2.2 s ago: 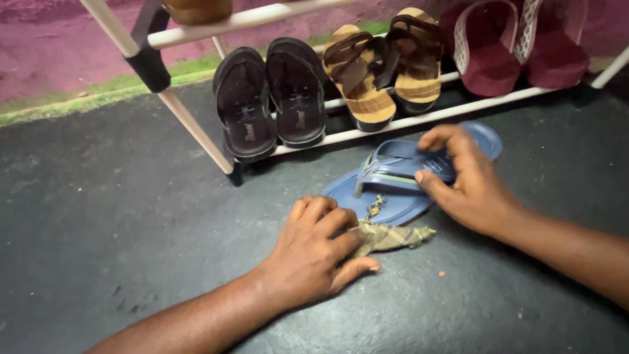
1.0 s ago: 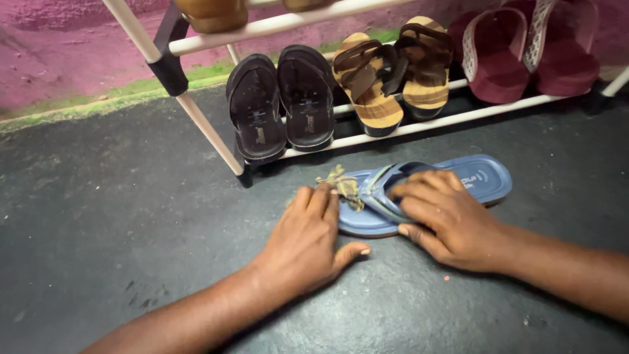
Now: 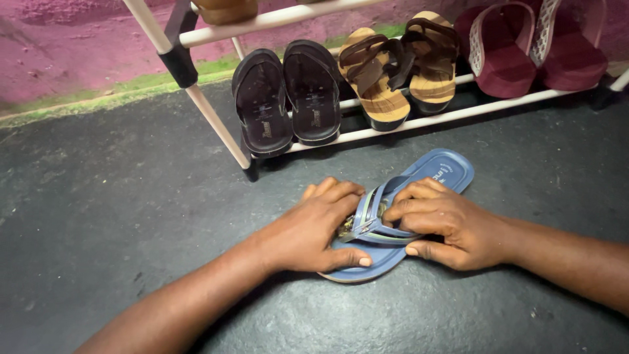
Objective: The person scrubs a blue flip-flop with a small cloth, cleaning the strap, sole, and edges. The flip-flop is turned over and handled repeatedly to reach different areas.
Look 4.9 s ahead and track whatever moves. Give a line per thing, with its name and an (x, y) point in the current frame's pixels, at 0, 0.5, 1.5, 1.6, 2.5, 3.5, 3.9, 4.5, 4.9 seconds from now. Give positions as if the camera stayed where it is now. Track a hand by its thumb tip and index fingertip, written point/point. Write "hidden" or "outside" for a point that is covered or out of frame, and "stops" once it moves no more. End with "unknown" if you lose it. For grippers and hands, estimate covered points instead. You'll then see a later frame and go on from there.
small olive checked cloth: (350, 224) (346, 212) (337, 223) (344, 211) (373, 257) (338, 224) (339, 247) (384, 229) (418, 221)
left hand: (370, 265)/(363, 203) (335, 233)/(353, 221) (318, 240)/(317, 238) (333, 227)/(341, 222) (347, 283)/(349, 274) (323, 247)/(317, 239) (314, 264)/(321, 257) (357, 223)/(350, 193) (361, 218)/(342, 172)
right hand: (409, 254)/(407, 240) (409, 254)/(404, 241) (409, 253)/(401, 235) (408, 253)/(400, 235) (410, 253)/(398, 234) (407, 251)/(399, 233) (412, 249)/(395, 204) (407, 240)/(401, 227) (429, 234)/(417, 228)

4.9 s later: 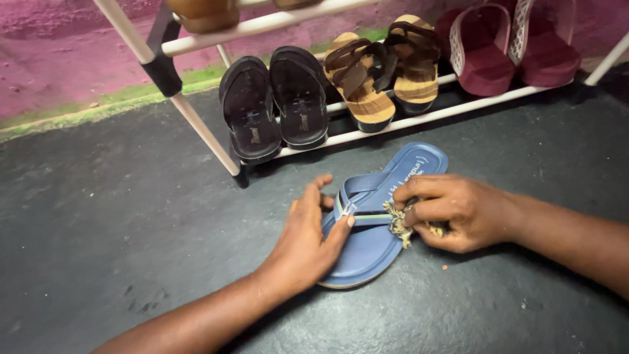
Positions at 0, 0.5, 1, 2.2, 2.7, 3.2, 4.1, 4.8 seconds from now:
blue flip-flop: (378, 212) (372, 200) (385, 189) (392, 195) (391, 193) (388, 189) (376, 182) (389, 233)
small olive checked cloth: (405, 220) (409, 202) (395, 182) (396, 203) (403, 169) (396, 167) (407, 140) (371, 213)
left hand: (349, 221)/(329, 176) (349, 225)/(326, 169) (368, 259)/(383, 212) (370, 268)/(390, 223) (364, 262)/(381, 214) (363, 257)/(381, 218) (352, 239)/(353, 197) (348, 224)/(345, 200)
right hand: (416, 233)/(404, 227) (419, 209)/(415, 201) (409, 199)/(400, 183) (413, 214)/(401, 197) (415, 195)/(400, 176) (407, 202)/(388, 183) (418, 171)/(404, 147) (401, 237)/(381, 225)

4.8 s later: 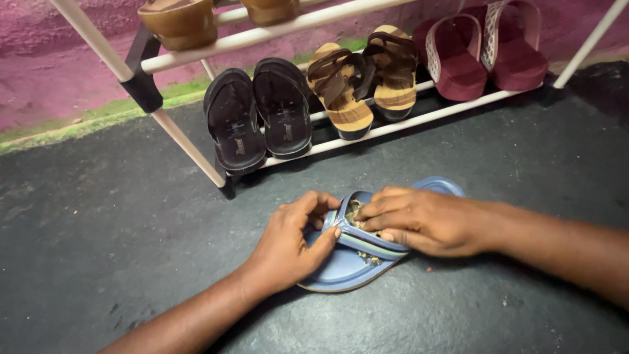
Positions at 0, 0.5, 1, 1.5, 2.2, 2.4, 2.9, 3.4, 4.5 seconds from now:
blue flip-flop: (378, 236) (384, 234) (389, 227) (392, 228) (392, 230) (391, 226) (392, 225) (391, 226) (399, 221)
small olive checked cloth: (360, 216) (364, 212) (418, 183) (443, 218) (376, 211) (393, 203) (394, 212) (401, 220) (430, 174)
left hand: (338, 229)/(333, 204) (343, 238)/(343, 209) (344, 234)/(339, 204) (360, 290)/(340, 182) (365, 288)/(338, 177) (364, 289)/(337, 177) (364, 290)/(338, 179) (362, 290)/(338, 178) (367, 289)/(332, 185)
right hand: (390, 239)/(371, 228) (385, 216)/(374, 205) (420, 189)/(415, 181) (451, 220)/(437, 223) (394, 223)/(377, 215) (411, 202)/(395, 194) (417, 213)/(392, 211) (416, 225)/(396, 222) (423, 185)/(413, 169)

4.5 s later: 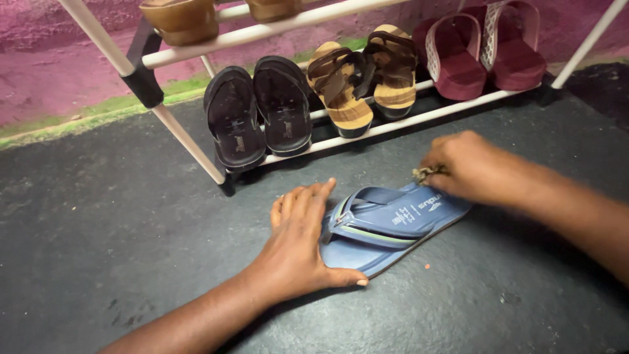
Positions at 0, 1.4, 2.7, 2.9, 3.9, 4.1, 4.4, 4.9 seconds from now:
blue flip-flop: (395, 220) (400, 218) (347, 253) (344, 252) (358, 201) (355, 197) (357, 204) (358, 195)
small olive checked cloth: (426, 174) (365, 236) (377, 185) (378, 187) (428, 146) (414, 147) (412, 144) (395, 152)
left hand: (364, 288)/(329, 185) (361, 286)/(334, 200) (317, 245)/(350, 216) (345, 251)/(329, 193) (337, 242)/(320, 183) (343, 262)/(309, 176) (330, 277)/(330, 178) (327, 260)/(330, 175)
right hand: (419, 185)/(409, 170) (376, 247)/(359, 245) (387, 189)/(375, 176) (399, 196)/(372, 195) (431, 152)/(431, 139) (425, 156)/(419, 141) (423, 155)/(412, 139) (410, 167)/(397, 153)

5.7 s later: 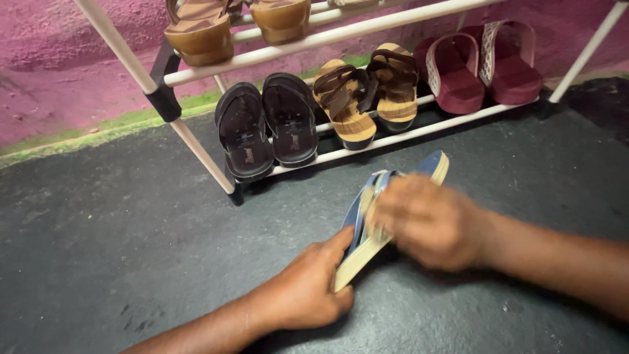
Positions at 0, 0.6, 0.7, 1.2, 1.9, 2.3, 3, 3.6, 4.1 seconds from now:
blue flip-flop: (378, 222) (382, 222) (394, 218) (381, 215) (377, 214) (369, 220) (387, 208) stops
small olive checked cloth: (374, 209) (366, 197) (363, 229) (360, 230) (371, 204) (389, 187) (384, 210) (352, 226) (346, 244)
left hand: (348, 290)/(359, 235) (350, 293)/(362, 218) (349, 296)/(363, 222) (338, 293)/(357, 210) (333, 291)/(367, 221) (341, 281)/(355, 219) (370, 304)/(334, 212) (365, 307)/(343, 213) (364, 301)/(342, 213)
right hand: (390, 231)/(373, 216) (384, 245)/(370, 198) (379, 264)/(362, 219) (387, 260)/(368, 231) (386, 250)/(374, 202) (396, 200)/(392, 185) (388, 234)/(388, 222) (379, 302)/(365, 223) (389, 322)/(358, 229)

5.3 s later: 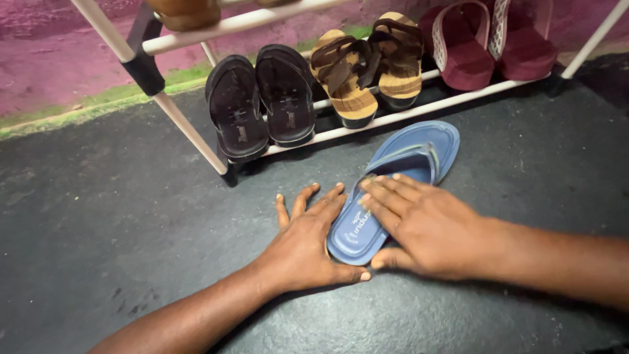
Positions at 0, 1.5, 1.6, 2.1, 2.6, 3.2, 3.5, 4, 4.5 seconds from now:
blue flip-flop: (391, 189) (394, 186) (395, 187) (403, 191) (395, 203) (398, 203) (401, 200) (409, 201) (409, 201)
small olive checked cloth: (368, 187) (357, 223) (363, 190) (367, 243) (404, 162) (390, 160) (409, 158) (452, 169) (448, 163)
left hand: (363, 285)/(340, 197) (364, 276)/(341, 200) (361, 276)/(341, 203) (365, 276)/(343, 199) (355, 279)/(340, 196) (349, 265)/(338, 192) (351, 264)/(340, 191) (351, 264)/(339, 195) (357, 259)/(336, 196)
right hand: (374, 290)/(363, 210) (390, 312)/(363, 213) (381, 293)/(371, 203) (398, 258)/(380, 252) (418, 165)/(411, 159) (412, 173)/(398, 168) (431, 171)/(418, 168) (451, 172)/(440, 164) (439, 170)/(430, 167)

